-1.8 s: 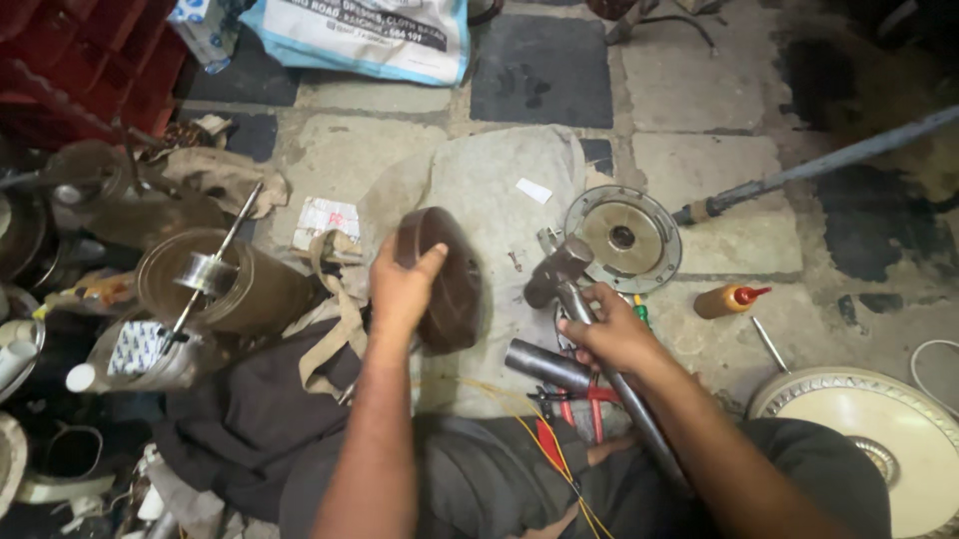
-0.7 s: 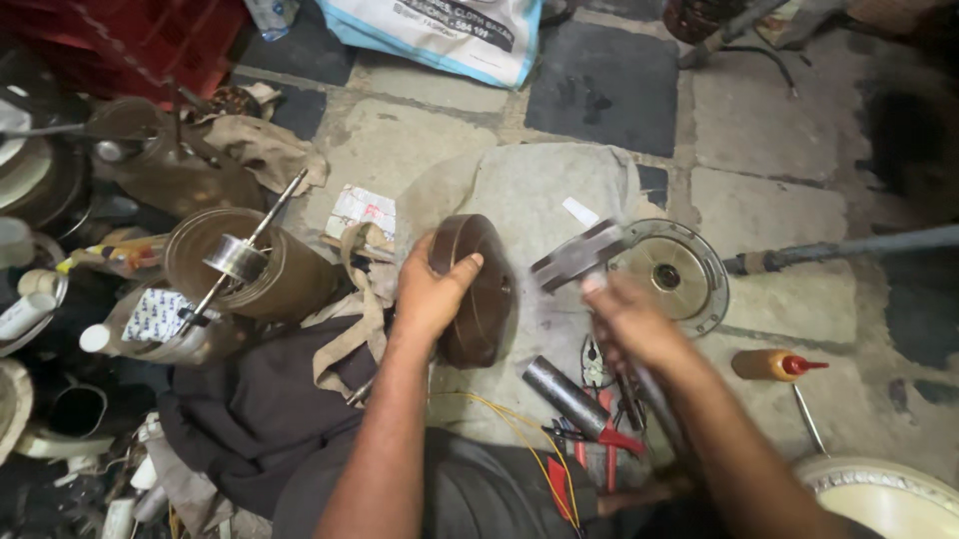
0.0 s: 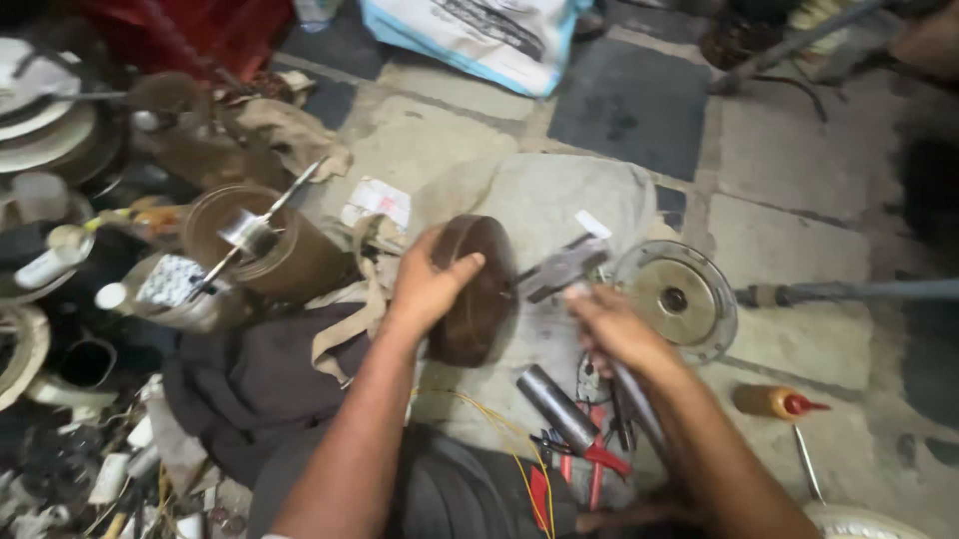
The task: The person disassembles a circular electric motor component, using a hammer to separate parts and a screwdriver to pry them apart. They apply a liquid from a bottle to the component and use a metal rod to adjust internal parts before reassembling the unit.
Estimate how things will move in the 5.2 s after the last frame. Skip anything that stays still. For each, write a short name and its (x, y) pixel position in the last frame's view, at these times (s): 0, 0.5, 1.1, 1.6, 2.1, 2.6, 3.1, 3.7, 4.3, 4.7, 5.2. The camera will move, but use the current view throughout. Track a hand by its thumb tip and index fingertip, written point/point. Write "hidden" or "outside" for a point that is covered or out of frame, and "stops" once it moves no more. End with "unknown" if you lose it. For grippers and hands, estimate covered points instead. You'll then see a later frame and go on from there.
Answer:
round brown motor housing with copper windings: (475, 290) (476, 288) (469, 283) (467, 283) (448, 287) (457, 288) (462, 285) (469, 288) (498, 310) (518, 306) (513, 314)
hammer with steel handle: (604, 337) (624, 331) (620, 326) (592, 341) (575, 329) (596, 337) (620, 325) (637, 360) (609, 402) stops
left hand: (477, 256)/(459, 224) (473, 256)/(455, 230) (471, 252)/(460, 231) (472, 248)/(440, 217) (452, 253)/(450, 225) (469, 257)/(454, 226) (465, 256)/(456, 229) (480, 258)/(467, 233) (400, 289)/(396, 282) (461, 274)/(469, 264) (496, 258)/(476, 247)
right hand: (571, 295)/(571, 311) (576, 285)/(582, 285) (564, 284)/(571, 296) (545, 293)/(553, 310) (539, 286)/(547, 289) (547, 294)/(546, 295) (561, 286)/(566, 296) (602, 344)/(615, 317) (504, 338)/(544, 277) (514, 334)/(543, 287) (562, 342)/(549, 327)

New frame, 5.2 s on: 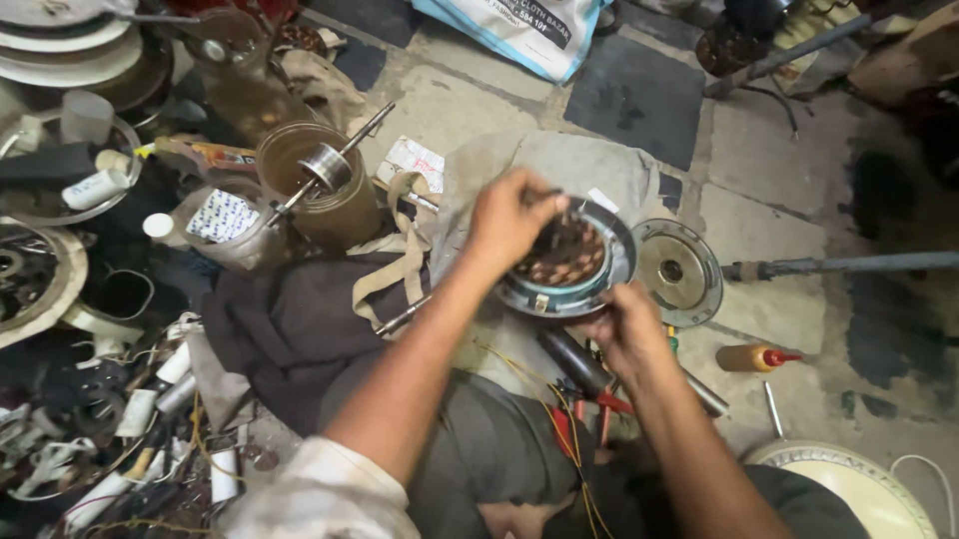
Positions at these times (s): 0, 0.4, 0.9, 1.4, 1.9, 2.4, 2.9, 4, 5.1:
round brown motor housing with copper windings: (563, 258) (620, 169) (525, 279) (507, 262) (523, 278) stops
dark brown cloth: (285, 326) (285, 326) (285, 326) (285, 326) (285, 326) (274, 322) (231, 378) (377, 328) (333, 353)
left hand: (566, 199)/(545, 190) (644, 121)/(651, 91) (549, 213)/(549, 242) (548, 210)/(548, 225) (504, 232)/(473, 200) (237, 372)/(232, 385) (116, 455)/(165, 429) (251, 295)/(264, 276) (252, 392)/(225, 396)
right hand: (606, 284)/(591, 273) (660, 238)/(655, 202) (586, 315)/(580, 281) (633, 370)/(623, 358) (655, 379)/(660, 346) (611, 397)/(620, 359) (613, 407)/(613, 376) (557, 391)/(550, 373) (563, 354)/(556, 345)

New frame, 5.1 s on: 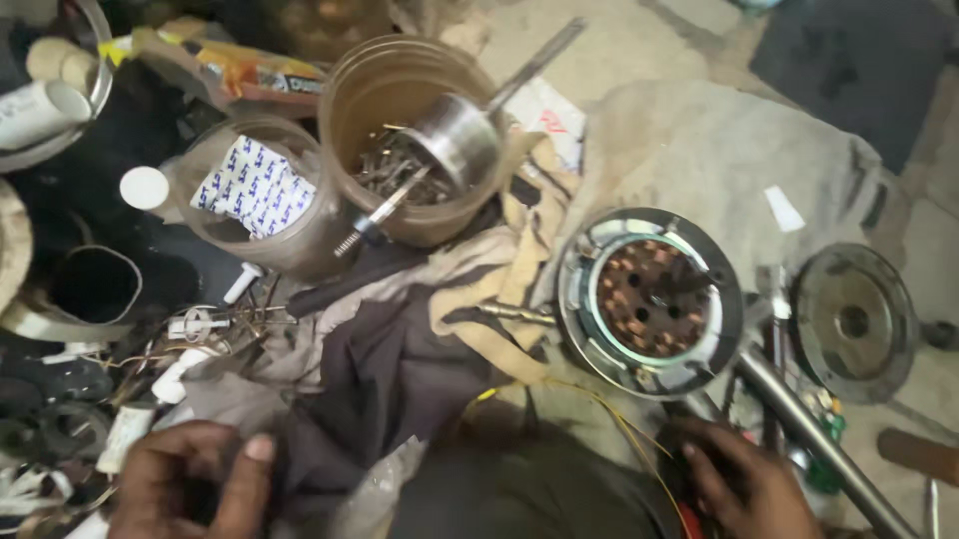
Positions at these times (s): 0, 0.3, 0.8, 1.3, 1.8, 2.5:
left hand: (264, 448)/(227, 442) outside outside outside (726, 384)/(754, 333) (788, 359)/(818, 307)
right hand: (685, 453)/(674, 431) outside/(797, 535) outside outside outside/(833, 524) (785, 531)/(773, 492)

